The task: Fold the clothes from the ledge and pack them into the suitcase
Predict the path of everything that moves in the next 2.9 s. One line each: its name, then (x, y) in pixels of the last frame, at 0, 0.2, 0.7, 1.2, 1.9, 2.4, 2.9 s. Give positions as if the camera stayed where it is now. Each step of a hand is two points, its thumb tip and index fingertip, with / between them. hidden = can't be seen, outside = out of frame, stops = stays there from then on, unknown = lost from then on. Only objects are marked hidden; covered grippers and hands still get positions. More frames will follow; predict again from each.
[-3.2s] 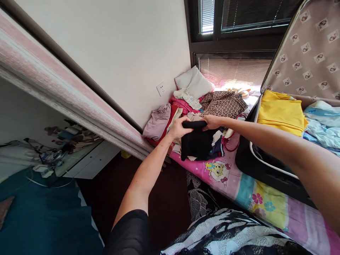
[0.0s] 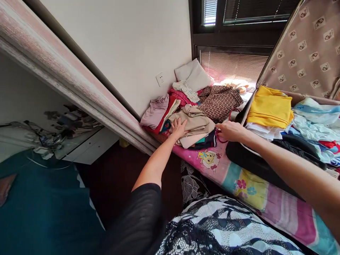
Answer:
khaki trousers: (193, 123) (193, 123) (189, 122) (189, 121) (174, 92) (184, 99) (187, 126)
left hand: (188, 133)/(186, 121) (186, 126)/(185, 120) (181, 123)/(179, 115) (185, 132)/(188, 125) (161, 65)/(158, 69) (148, 39)/(150, 42) (179, 104)/(182, 107)
right hand: (219, 134)/(217, 129) (202, 141)/(201, 138) (199, 138)/(199, 136) (192, 130)/(191, 125) (188, 63)/(189, 63) (198, 39)/(202, 39) (207, 99)/(204, 100)

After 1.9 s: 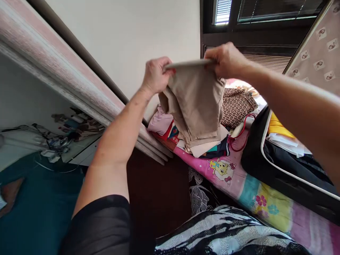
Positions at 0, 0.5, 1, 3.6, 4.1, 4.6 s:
khaki trousers: (194, 101) (202, 107) (203, 135) (208, 148) (207, 149) (210, 162)
left hand: (177, 69)/(172, 74) (163, 40)/(164, 44) (191, 110)/(194, 113) (195, 134)/(195, 129) unknown
right hand: (208, 66)/(208, 66) (221, 40)/(223, 40) (222, 105)/(218, 105) (222, 131)/(226, 122) (217, 132)/(215, 131) (222, 168)/(220, 165)

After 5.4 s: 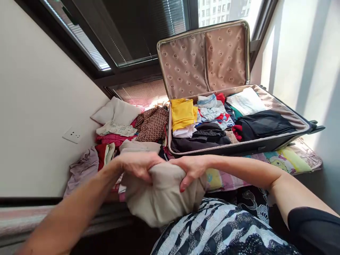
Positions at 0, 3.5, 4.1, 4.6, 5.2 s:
khaki trousers: (164, 193) (237, 102) (242, 104) stops
off-white garment: (137, 147) (137, 147) (131, 154) (145, 161) (165, 169)
left hand: (152, 182)/(161, 178) (148, 168)/(142, 164) (136, 162)/(133, 156) unknown
right hand: (180, 195)/(163, 173) (219, 110)/(223, 106) (167, 175)/(160, 172) (169, 179)/(165, 177) (172, 171)/(174, 172)

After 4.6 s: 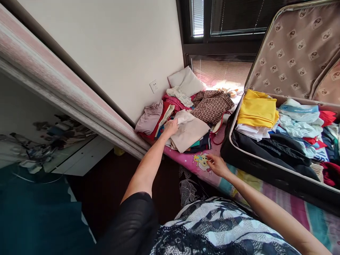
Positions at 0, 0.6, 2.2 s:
off-white garment: (190, 134) (202, 151) (258, 163)
right hand: (206, 162)/(203, 158) (210, 157)/(210, 158) (254, 163)/(248, 147)

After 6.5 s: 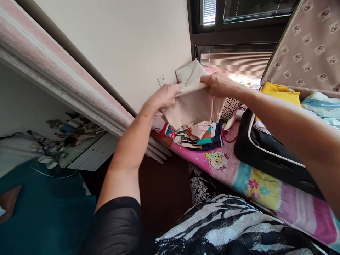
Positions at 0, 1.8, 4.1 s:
cream garment: (192, 103) (211, 154) outside
left hand: (175, 98)/(177, 98) (200, 154)/(200, 150) (245, 166)/(235, 163)
right hand: (205, 85)/(206, 87) (224, 158)/(216, 156) outside

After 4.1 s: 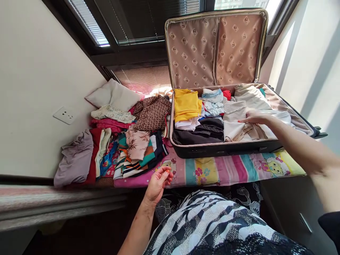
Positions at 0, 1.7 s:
cream garment: (242, 124) (225, 129)
left hand: (172, 171)/(170, 170) (152, 152)/(147, 148)
right hand: (241, 120)/(242, 119) (160, 162)/(158, 157)

